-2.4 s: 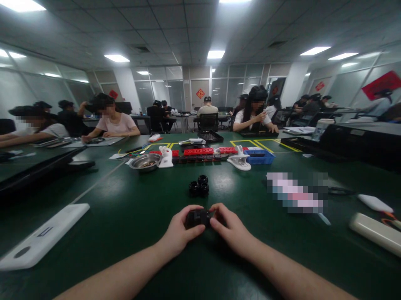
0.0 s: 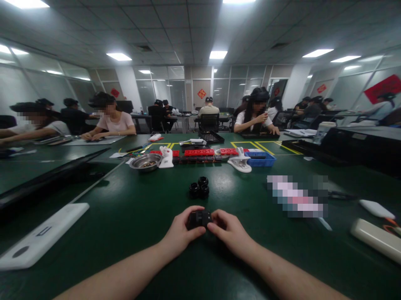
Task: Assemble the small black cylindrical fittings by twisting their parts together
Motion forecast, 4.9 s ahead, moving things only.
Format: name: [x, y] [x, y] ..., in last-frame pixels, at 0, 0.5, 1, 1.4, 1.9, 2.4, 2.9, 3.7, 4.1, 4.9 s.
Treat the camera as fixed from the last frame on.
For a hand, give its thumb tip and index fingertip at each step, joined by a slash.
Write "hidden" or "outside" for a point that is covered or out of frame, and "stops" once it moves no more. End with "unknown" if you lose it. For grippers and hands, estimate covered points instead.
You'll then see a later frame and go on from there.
black cylindrical cable gland fitting: [200, 219] [203, 227] [201, 226] stops
left hand: [205, 229]/[203, 210] [208, 237]/[207, 217] [207, 238]/[208, 216] [207, 232]/[205, 214] [206, 237]/[204, 216] [207, 239]/[205, 212] [207, 234]/[204, 214] [206, 230]/[205, 217] [207, 235]/[206, 217] [204, 229]/[204, 216]
right hand: [206, 224]/[210, 225] [209, 216]/[217, 232] [209, 218]/[218, 233] [210, 217]/[213, 230] [205, 230]/[207, 225] [208, 227]/[213, 231] [213, 215]/[214, 232] [207, 230]/[206, 224] [208, 225]/[213, 235] [208, 235]/[208, 218]

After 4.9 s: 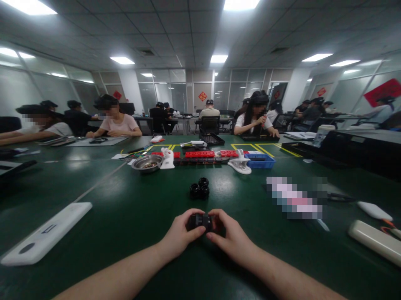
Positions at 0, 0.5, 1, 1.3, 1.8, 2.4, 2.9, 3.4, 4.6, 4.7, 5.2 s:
left hand: [205, 227]/[204, 215] [206, 230]/[205, 215] [206, 234]/[206, 213] [204, 224]/[203, 213] [206, 231]/[204, 211] [207, 237]/[207, 217] [207, 234]/[206, 216] [206, 232]/[206, 217] [205, 232]/[205, 215] [205, 235]/[205, 215] [205, 230]/[205, 215]
right hand: [209, 234]/[208, 217] [208, 228]/[207, 222] [209, 226]/[212, 229] [210, 224]/[211, 219] [211, 221]/[212, 231] [212, 218]/[212, 227] [211, 226]/[209, 220] [209, 236]/[209, 216] [208, 237]/[208, 215] [210, 227]/[209, 218] [210, 235]/[207, 214]

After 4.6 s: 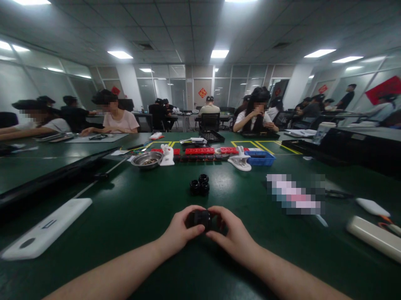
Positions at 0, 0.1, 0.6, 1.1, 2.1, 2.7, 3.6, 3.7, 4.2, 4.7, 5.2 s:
left hand: [206, 227]/[206, 211] [206, 230]/[206, 211] [206, 226]/[205, 211] [206, 225]/[207, 212] [206, 237]/[208, 213] [206, 230]/[205, 209] [207, 232]/[207, 210] [207, 231]/[207, 209] [207, 236]/[208, 212] [206, 234]/[206, 210] [207, 237]/[208, 212]
right hand: [209, 232]/[208, 211] [210, 222]/[209, 214] [211, 230]/[207, 210] [210, 230]/[207, 217] [213, 212]/[215, 225] [213, 214]/[214, 225] [210, 230]/[208, 216] [211, 228]/[208, 212] [209, 226]/[208, 215] [210, 225]/[210, 221] [212, 214]/[216, 230]

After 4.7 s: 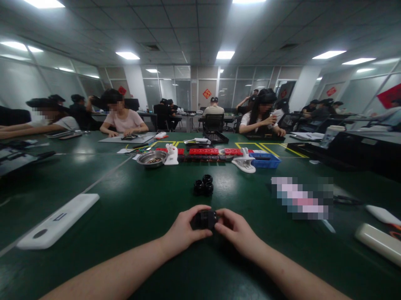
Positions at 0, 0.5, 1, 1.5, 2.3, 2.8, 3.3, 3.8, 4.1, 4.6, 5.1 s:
right hand: [215, 225]/[214, 221] [217, 214]/[220, 231] [217, 214]/[219, 227] [216, 221]/[214, 217] [217, 216]/[220, 231] [218, 218]/[217, 222] [216, 229]/[213, 209] [216, 225]/[214, 222] [218, 219]/[216, 219] [216, 232]/[212, 212] [215, 219]/[218, 232]

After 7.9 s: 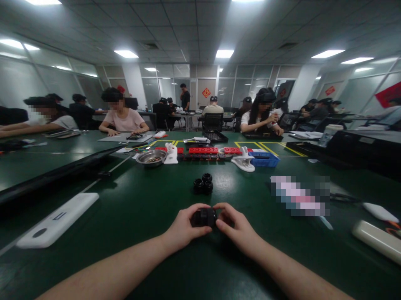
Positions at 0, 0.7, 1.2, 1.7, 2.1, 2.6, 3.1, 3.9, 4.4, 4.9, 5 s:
right hand: [215, 221]/[213, 213] [216, 220]/[213, 214] [215, 229]/[211, 211] [214, 224]/[213, 218] [215, 215]/[217, 224] [214, 226]/[212, 211] [215, 229]/[212, 214] [214, 219]/[214, 214] [212, 222]/[214, 217] [214, 214]/[216, 224] [213, 220]/[215, 218]

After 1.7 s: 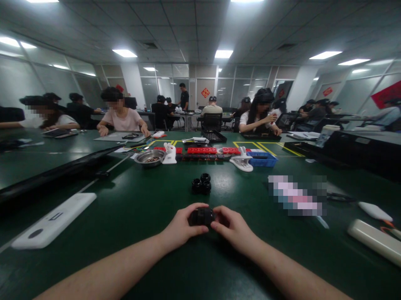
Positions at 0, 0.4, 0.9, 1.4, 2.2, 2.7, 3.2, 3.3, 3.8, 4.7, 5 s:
right hand: [212, 224]/[211, 218] [213, 214]/[215, 224] [212, 225]/[210, 210] [213, 228]/[210, 213] [212, 218]/[212, 213] [210, 222]/[212, 217] [212, 214]/[214, 223] [211, 220]/[213, 218] [212, 211]/[215, 223] [213, 211]/[212, 218] [211, 216]/[213, 223]

